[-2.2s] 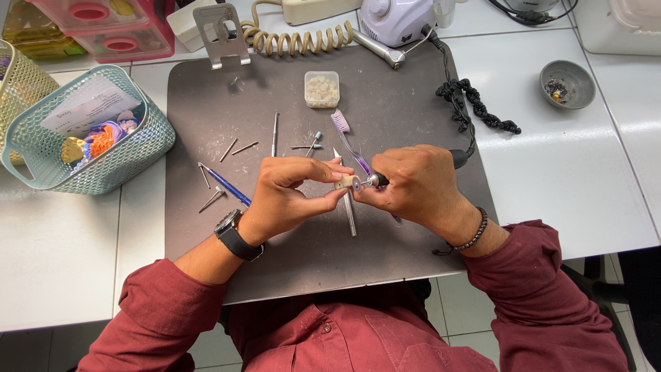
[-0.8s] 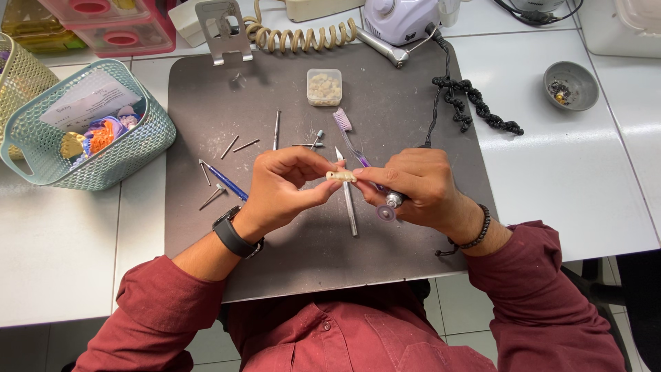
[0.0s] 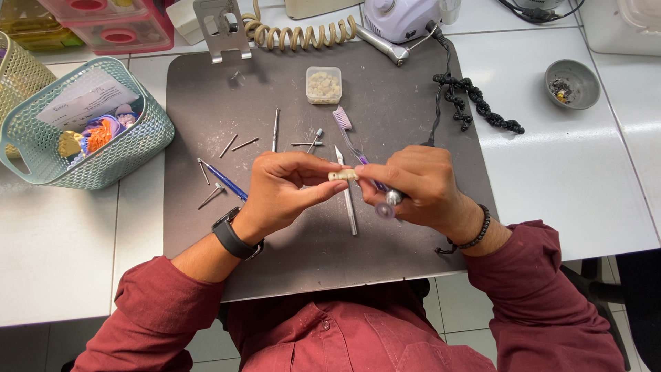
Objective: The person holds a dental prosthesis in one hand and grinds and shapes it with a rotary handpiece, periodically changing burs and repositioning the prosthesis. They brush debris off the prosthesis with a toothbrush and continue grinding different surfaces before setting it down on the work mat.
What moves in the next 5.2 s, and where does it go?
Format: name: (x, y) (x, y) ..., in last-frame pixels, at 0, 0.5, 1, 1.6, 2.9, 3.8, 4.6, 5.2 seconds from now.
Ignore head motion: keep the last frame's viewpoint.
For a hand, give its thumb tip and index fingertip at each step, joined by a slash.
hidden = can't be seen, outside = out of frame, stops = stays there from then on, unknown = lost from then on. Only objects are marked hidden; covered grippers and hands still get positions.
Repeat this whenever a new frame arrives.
black rotary handpiece with disc: (395, 195) (385, 175) stops
right hand: (361, 182)/(361, 167) (344, 206)/(399, 182) stops

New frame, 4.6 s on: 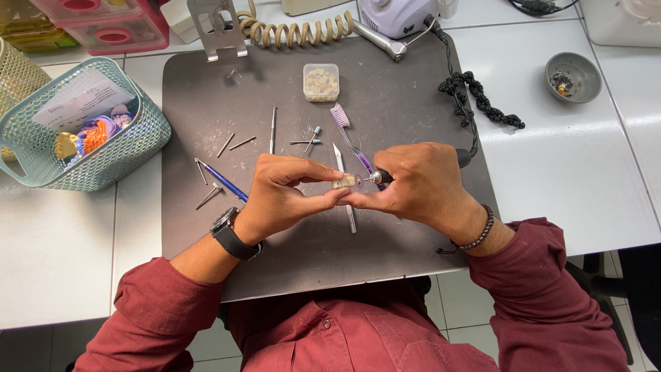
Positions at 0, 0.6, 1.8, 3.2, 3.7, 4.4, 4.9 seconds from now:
ivory dental bridge prosthesis: (344, 181) (344, 180) (340, 173) (336, 199) (335, 204) (343, 183) (350, 173)
black rotary handpiece with disc: (383, 177) (383, 175) (406, 191) (396, 206) (393, 212) (393, 189) (396, 179)
left hand: (340, 192)/(339, 176) (340, 191)/(338, 176) (332, 182)/(336, 167) (333, 187)/(358, 194) (333, 192)/(357, 200) (339, 171)/(355, 176) (337, 176)/(345, 170)
right hand: (343, 203)/(399, 183) (343, 202)/(399, 182) (360, 183)/(359, 170) (346, 209)/(355, 194) (346, 213)/(353, 201) (352, 191)/(354, 179) (353, 187)/(353, 162)

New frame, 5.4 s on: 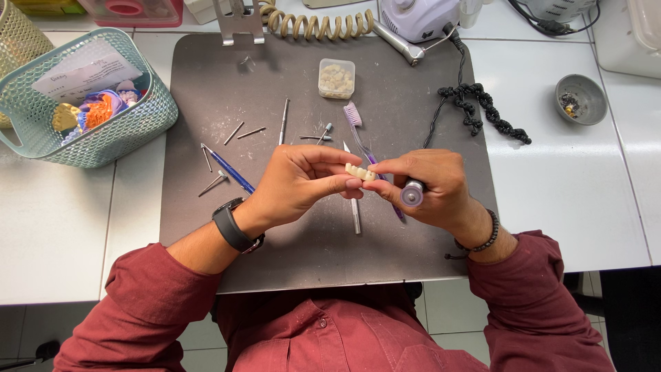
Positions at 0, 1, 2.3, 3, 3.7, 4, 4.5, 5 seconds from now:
ivory dental bridge prosthesis: (360, 173) (360, 184) stops
black rotary handpiece with disc: (414, 187) (397, 179) (396, 181) (397, 182) (398, 185) (414, 193) (414, 191) (414, 197)
left hand: (351, 177)/(362, 162) (354, 194)/(362, 177) stops
right hand: (369, 189)/(374, 168) (354, 206)/(414, 190) (353, 207)/(412, 194) (354, 207)/(414, 195) (352, 209)/(415, 196) (359, 205)/(415, 191) (360, 206)/(413, 190) (370, 196)/(386, 179)

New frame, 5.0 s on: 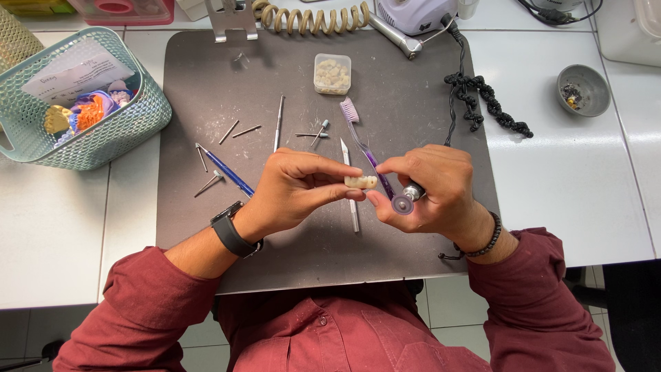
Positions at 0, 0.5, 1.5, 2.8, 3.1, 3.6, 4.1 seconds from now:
black rotary handpiece with disc: (414, 191) (416, 192) (395, 179) (395, 178) (395, 179) (422, 184) (418, 192)
right hand: (370, 191)/(386, 173) (377, 185)/(382, 167) (349, 205)/(412, 190) (349, 204)/(412, 189) (349, 205)/(412, 190) (365, 190)/(397, 171) (370, 185)/(377, 172)

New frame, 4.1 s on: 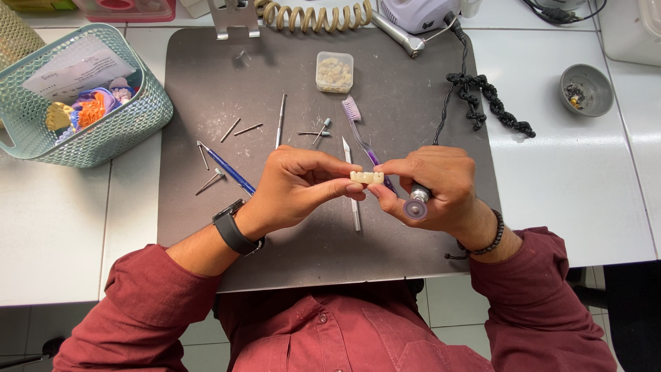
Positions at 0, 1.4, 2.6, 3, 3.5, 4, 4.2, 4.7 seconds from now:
ivory dental bridge prosthesis: (367, 178) (357, 169) (339, 197) (350, 166) (353, 162) stops
black rotary handpiece with disc: (420, 192) (415, 176) (396, 172) (407, 182) (407, 191) (409, 185) (403, 182) (400, 175)
left hand: (350, 186)/(359, 171) (348, 165)/(366, 169) (342, 214)/(340, 189) (345, 174)/(348, 158) (347, 172)/(355, 145) (344, 166)/(362, 150) (342, 162)/(358, 153) (347, 171)/(349, 151)
right hand: (373, 185)/(380, 173) (371, 176)/(375, 158) (363, 169)/(370, 155) (365, 175)/(366, 152) (363, 178)/(367, 168) (363, 174)/(371, 154) (368, 172)/(364, 151) (366, 164)/(367, 151)

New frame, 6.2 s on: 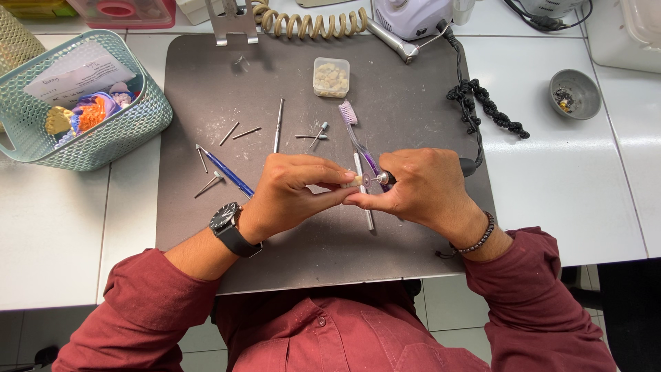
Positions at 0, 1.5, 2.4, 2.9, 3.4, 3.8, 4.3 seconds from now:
black rotary handpiece with disc: (388, 178) (389, 179) (390, 179) (396, 182) (416, 195) (414, 188) (395, 192)
left hand: (350, 191)/(352, 175) (351, 191)/(351, 175) (351, 193)/(351, 176) (346, 183)/(347, 167) (346, 181)/(351, 162) (348, 191)/(352, 179) (346, 175)/(345, 158)
right hand: (350, 206)/(401, 187) (349, 208)/(401, 186) (349, 207)/(403, 187) (354, 204)/(401, 183) (364, 187)/(372, 173) (368, 177)/(370, 167) (355, 185)/(358, 163)

